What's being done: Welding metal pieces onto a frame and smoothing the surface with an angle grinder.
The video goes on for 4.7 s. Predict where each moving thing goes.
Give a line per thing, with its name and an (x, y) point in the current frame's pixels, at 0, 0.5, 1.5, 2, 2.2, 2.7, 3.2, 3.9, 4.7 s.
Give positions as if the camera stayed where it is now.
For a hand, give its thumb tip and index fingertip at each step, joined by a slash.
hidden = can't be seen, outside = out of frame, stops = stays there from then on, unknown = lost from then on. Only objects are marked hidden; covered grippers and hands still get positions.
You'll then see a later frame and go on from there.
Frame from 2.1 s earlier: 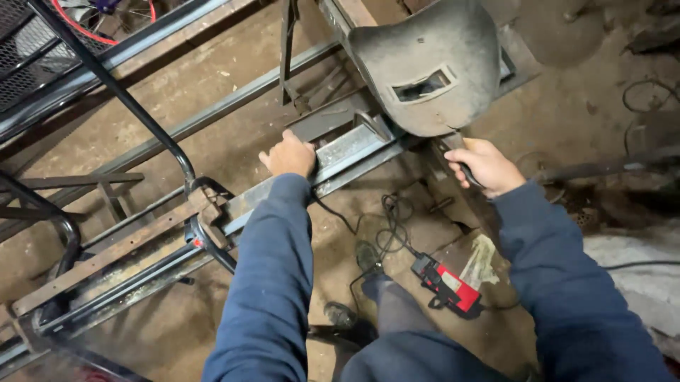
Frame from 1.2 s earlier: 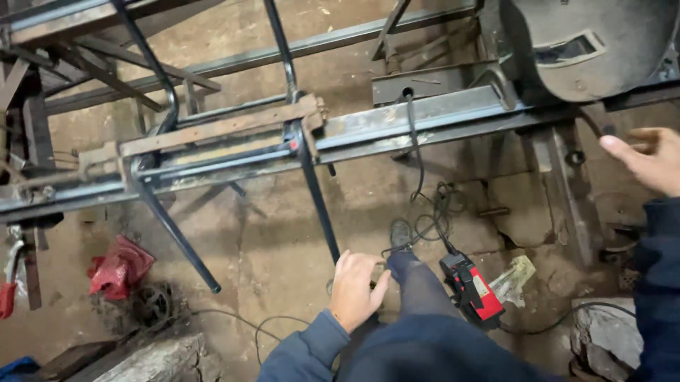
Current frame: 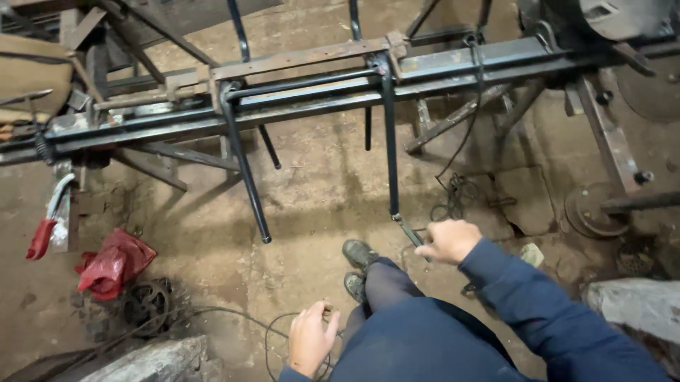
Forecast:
left hand: (337, 315)/(329, 311) (311, 351)/(302, 353) outside outside outside outside outside outside unknown
right hand: (416, 253)/(435, 242) (372, 277)/(386, 258) (391, 295)/(391, 276) (377, 305)/(366, 297) (358, 351)/(345, 342) outside outside outside outside

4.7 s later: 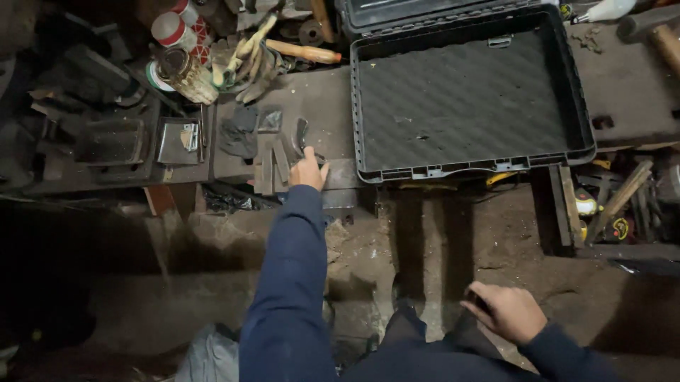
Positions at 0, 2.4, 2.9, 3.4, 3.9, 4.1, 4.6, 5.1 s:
green angle grinder: outside outside outside outside outside outside (630, 277) (586, 324)
left hand: (327, 165)/(309, 152) (438, 181)/(439, 174) (387, 176)/(389, 172) (447, 279)/(447, 271) (457, 232)/(461, 227) (439, 235)/(444, 232) unknown

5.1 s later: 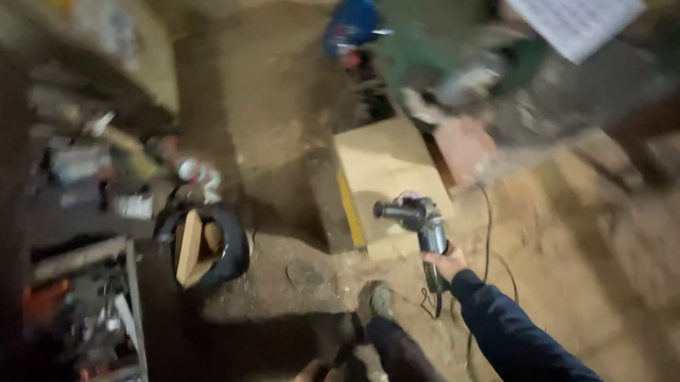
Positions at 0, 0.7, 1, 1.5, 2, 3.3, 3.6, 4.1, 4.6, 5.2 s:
green angle grinder: (428, 229) outside outside outside outside outside outside outside outside outside
left hand: (348, 359)/(344, 354) (453, 372)/(475, 354) outside outside outside outside outside outside outside outside
right hand: (422, 251)/(431, 243) outside outside outside outside outside outside outside outside outside

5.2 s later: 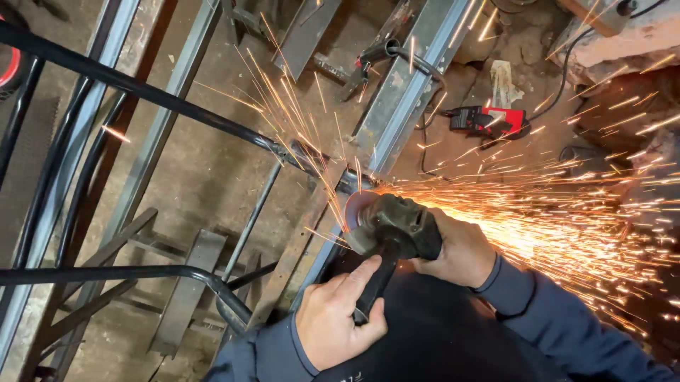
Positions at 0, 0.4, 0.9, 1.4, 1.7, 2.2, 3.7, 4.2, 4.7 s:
left hand: (379, 305)/(376, 254) (378, 306)/(376, 257) (377, 308)/(373, 259) (377, 311)/(370, 262) (380, 312)/(376, 261) (378, 313)/(372, 263) (401, 304)/(386, 258) (405, 314)/(392, 266) (406, 307)/(394, 261)
right hand: (412, 259)/(413, 210) (414, 257)/(416, 210) (415, 262)/(414, 212) (418, 263)/(423, 218) (421, 269)/(428, 219) (420, 266)/(419, 214) (429, 265)/(419, 210) (428, 267)/(420, 218) (425, 266)/(417, 212)

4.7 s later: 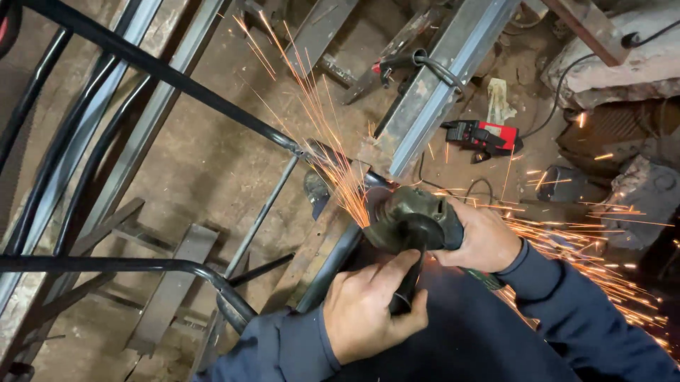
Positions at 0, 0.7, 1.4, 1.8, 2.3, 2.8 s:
left hand: (424, 300)/(414, 253) (415, 303)/(415, 258) (423, 310)/(428, 264) (436, 315)/(439, 268) (421, 311)/(423, 264) (387, 306)/(391, 267)
right hand: (434, 259)/(427, 205) (432, 258)/(436, 207) (420, 255)/(425, 207) (414, 256)/(418, 205) (422, 259)/(423, 206) (436, 260)/(440, 198)

